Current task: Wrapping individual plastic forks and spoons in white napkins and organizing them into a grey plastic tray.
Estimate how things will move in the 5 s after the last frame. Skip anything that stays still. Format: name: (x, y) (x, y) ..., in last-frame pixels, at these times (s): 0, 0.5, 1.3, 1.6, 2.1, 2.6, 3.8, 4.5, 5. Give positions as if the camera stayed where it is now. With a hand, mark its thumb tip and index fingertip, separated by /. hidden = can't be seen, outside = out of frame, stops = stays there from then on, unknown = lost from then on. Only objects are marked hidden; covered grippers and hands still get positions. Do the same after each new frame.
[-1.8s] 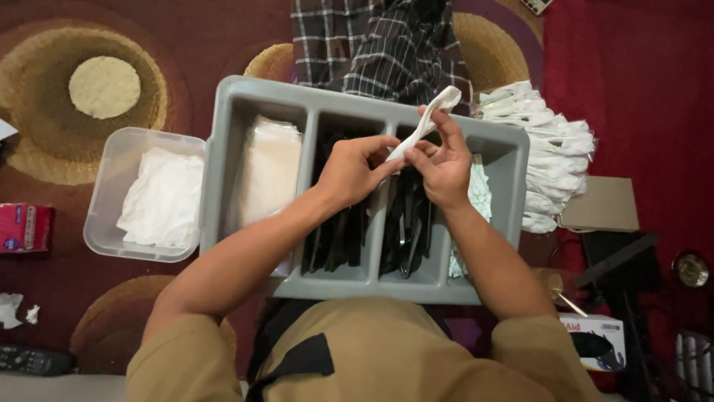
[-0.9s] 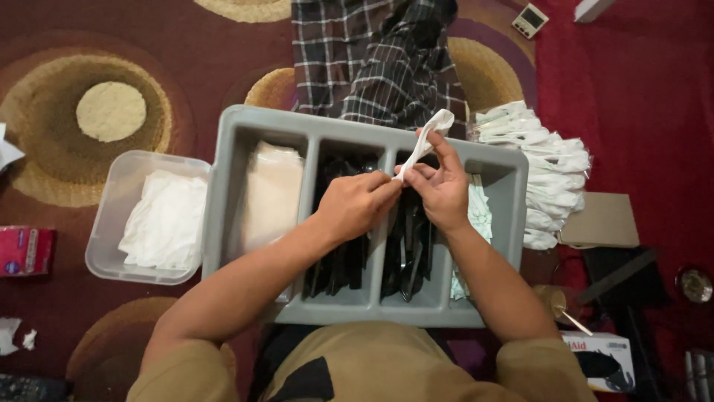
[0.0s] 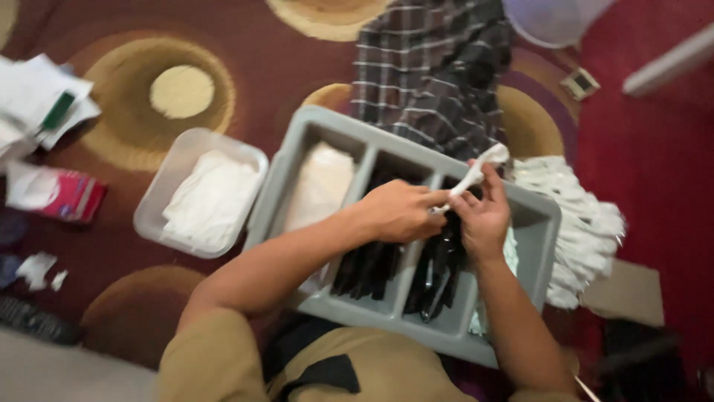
napkin-wrapped cutlery: (469, 180) (453, 180) (447, 181) (449, 179) (451, 181) (452, 181) (450, 203) (480, 189) (485, 195)
clear plastic sleeve: hidden hidden hidden hidden (323, 206) (325, 204) (418, 197) (450, 191) (438, 199)
left hand: (444, 224)/(437, 220) (247, 126)/(255, 111) (235, 195)/(225, 186) (237, 192)/(227, 179) (327, 178)/(331, 187) (344, 167)/(350, 160) (417, 187)/(434, 137) (429, 188)/(412, 126) (440, 220)/(439, 224)
right hand: (453, 197)/(486, 165) (439, 197)/(462, 167) (434, 196)/(454, 167) (436, 199)/(458, 168) (436, 201)/(460, 170) (435, 202)/(460, 170) (440, 232)/(456, 190) (457, 208)/(493, 175) (455, 215)/(501, 184)

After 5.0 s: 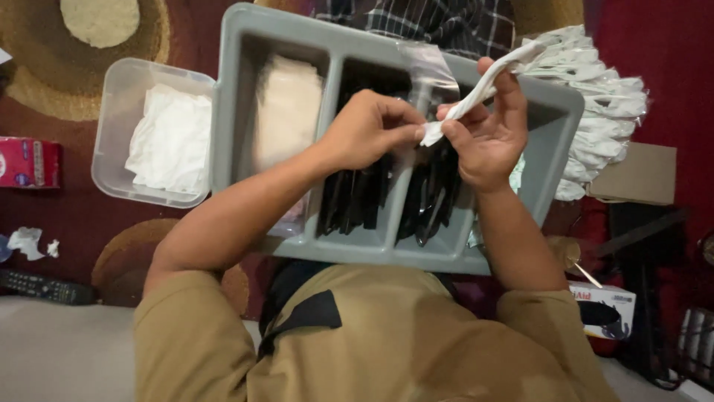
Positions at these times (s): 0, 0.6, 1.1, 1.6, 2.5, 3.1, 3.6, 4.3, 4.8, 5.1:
napkin-wrapped cutlery: (480, 92) (395, 152) (391, 138) (394, 138) (391, 140) (395, 140) (404, 126) (403, 124) (384, 74) (384, 73)
clear plastic sleeve: (422, 106) (362, 52) (377, 52) (376, 53) (382, 64) (380, 62) (389, 65) (395, 71) (346, 34) (360, 38)
left hand: (425, 133)/(425, 138) (373, 54)/(376, 57) (387, 65)/(391, 72) (398, 77)/(398, 85) (390, 75)/(390, 92) (397, 107)/(394, 113) (401, 126)/(398, 125) (411, 153)/(396, 144) (398, 84)/(386, 81) (397, 83)/(390, 61)
right hand: (444, 123)/(500, 73) (397, 186)/(392, 141) (389, 171)/(387, 122) (390, 170)/(391, 122) (390, 171)/(387, 125) (392, 171)/(393, 132) (402, 157)/(437, 114) (405, 157)/(440, 102) (530, 145)/(539, 127) (539, 145)/(530, 140)

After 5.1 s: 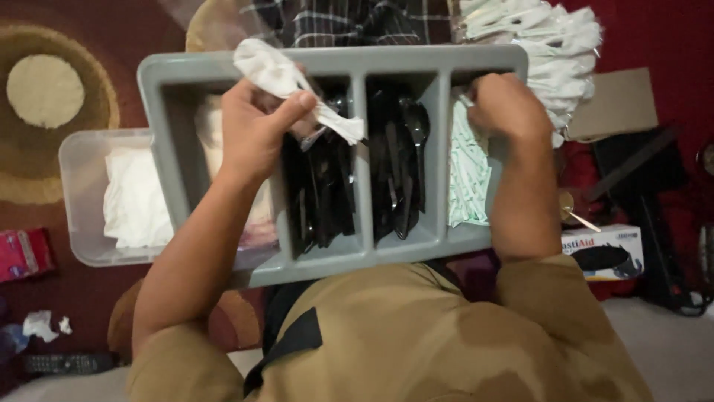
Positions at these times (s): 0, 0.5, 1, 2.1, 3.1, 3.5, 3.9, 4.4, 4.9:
napkin-wrapped cutlery: (297, 89) (297, 88) (308, 107) (324, 119) (308, 106) (301, 108) (297, 108) (292, 98) (290, 101)
clear plastic sleeve: (262, 61) (271, 81) (276, 100) (262, 106) (252, 98) (272, 97) (270, 99) (288, 99) (293, 104)
green and white wrapped toothpick: hidden (436, 124) (354, 144) (354, 128) (337, 121) (326, 125) (319, 122) (317, 115) (312, 119)
left hand: (311, 96)/(301, 75) (318, 97)/(293, 88) (328, 111)/(303, 106) (344, 127)/(328, 110) (328, 117)/(323, 115) (345, 133)/(346, 132) (339, 130)/(334, 127) (356, 138)/(349, 125) (361, 144)/(363, 133)
right hand: (485, 113)/(477, 110) (420, 127)/(410, 122) (366, 153)/(368, 138) (369, 139)/(392, 139) (370, 132)/(376, 128) (362, 140)/(375, 131) (361, 142)/(369, 134) (358, 145)/(382, 130) (351, 152)/(372, 134)

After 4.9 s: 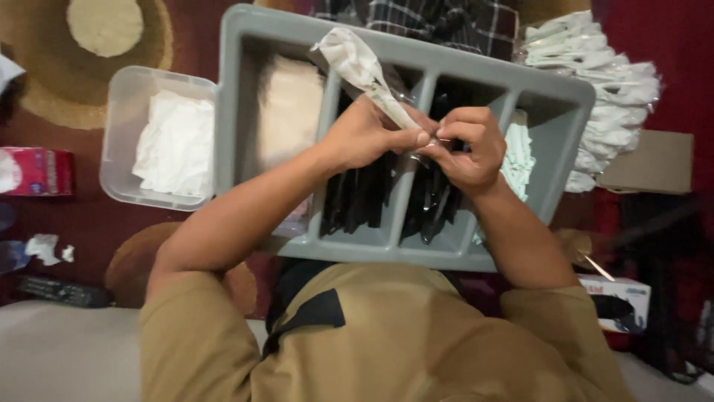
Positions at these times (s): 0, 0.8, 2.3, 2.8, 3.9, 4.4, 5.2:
napkin-wrapped cutlery: (371, 80) (439, 102) (465, 103) (464, 99) (479, 76) hidden hidden
clear plastic sleeve: (374, 84) (436, 108) (458, 109) (458, 103) (470, 84) hidden hidden
green and white wrapped toothpick: (388, 103) (423, 128) (445, 116) (442, 108) (458, 87) hidden hidden
grey plastic cutlery tray: (398, 142) (398, 142) (398, 142) (398, 142) (398, 142) (400, 135) (377, 133)
left hand: (430, 139)/(432, 129) (413, 174)/(415, 174) (406, 129)/(398, 143) (404, 114)/(397, 120) (408, 104)/(405, 108) (400, 92)/(388, 29) (389, 112)/(382, 26)
right hand: (417, 144)/(442, 132) (471, 116)/(444, 93) (516, 84)/(512, 53) (505, 89)/(521, 51) (472, 125)/(492, 71) (625, 55)/(645, 39) (559, 64)/(561, 61)

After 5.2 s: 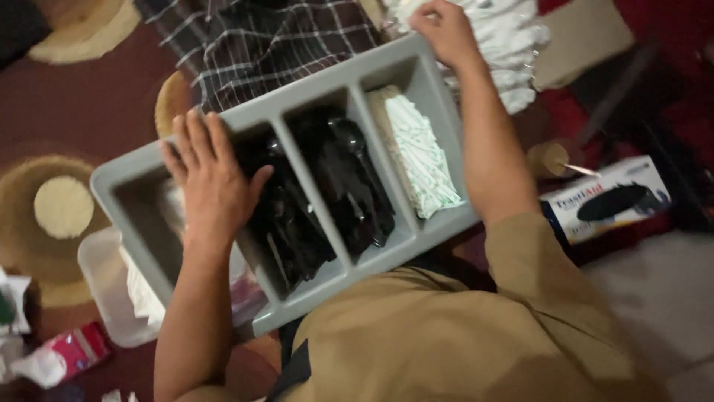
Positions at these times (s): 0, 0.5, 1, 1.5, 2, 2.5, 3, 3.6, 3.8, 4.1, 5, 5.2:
grey plastic cutlery tray: (292, 179) (301, 202) (351, 185) (343, 167) (312, 180) (308, 175) (321, 158) (317, 158) (319, 160) (322, 168) (295, 185) (295, 185)
white paper napkin: hidden hidden hidden hidden hidden hidden (124, 324) (134, 304) (126, 314) (89, 320) (187, 213) (206, 210)
left hand: (269, 169)/(210, 115) (270, 189)/(231, 130) (309, 180)/(278, 113) (306, 155)/(285, 89) (257, 170)/(218, 121) (259, 167)/(219, 117) (108, 159)/(112, 154) (165, 277)/(170, 277) (148, 275)/(153, 277) (110, 295)/(109, 290) (241, 148)/(227, 158) (252, 160)/(236, 166)
right hand: (412, 20)/(414, 15) (425, 5)/outside (458, 39)/(476, 57) (433, 44)/(451, 64) (305, 54)/(334, 63) (316, 53)/(343, 59) (323, 41)/(358, 50) (329, 41)/(362, 50) (327, 41)/(361, 53) (330, 41)/(361, 55) (278, 160)/(256, 101) (267, 161)/(257, 129)

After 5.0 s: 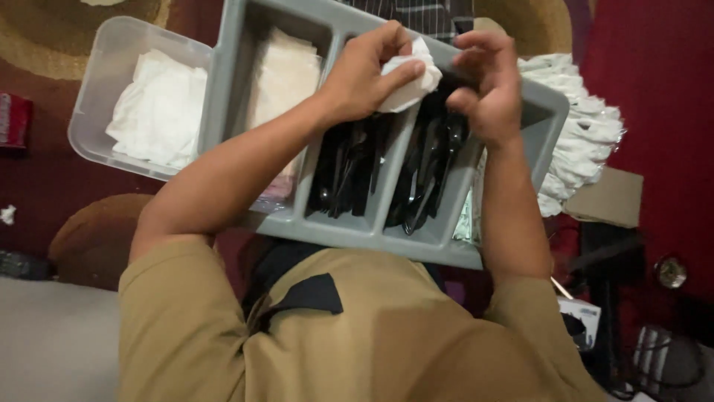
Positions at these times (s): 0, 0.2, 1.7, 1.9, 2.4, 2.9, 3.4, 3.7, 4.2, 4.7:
white paper napkin: (411, 78) (426, 90) (460, 72) (455, 67) (450, 67) (444, 75) (450, 42) (456, 33) (447, 41) (460, 68)
white paper napkin: hidden hidden hidden (145, 77) (156, 105) stops
left hand: (421, 66)/(400, 63) (430, 83)/(410, 76) unknown
right hand: (453, 102)/(468, 42) (427, 95)/(440, 63) (513, 42)/(524, 41) (509, 35)/(514, 57) (500, 33)/(501, 48) (485, 37)/(480, 54) (516, 31)/(508, 46) (526, 30)/(515, 46) (527, 31)/(516, 37) (523, 54)/(509, 57)

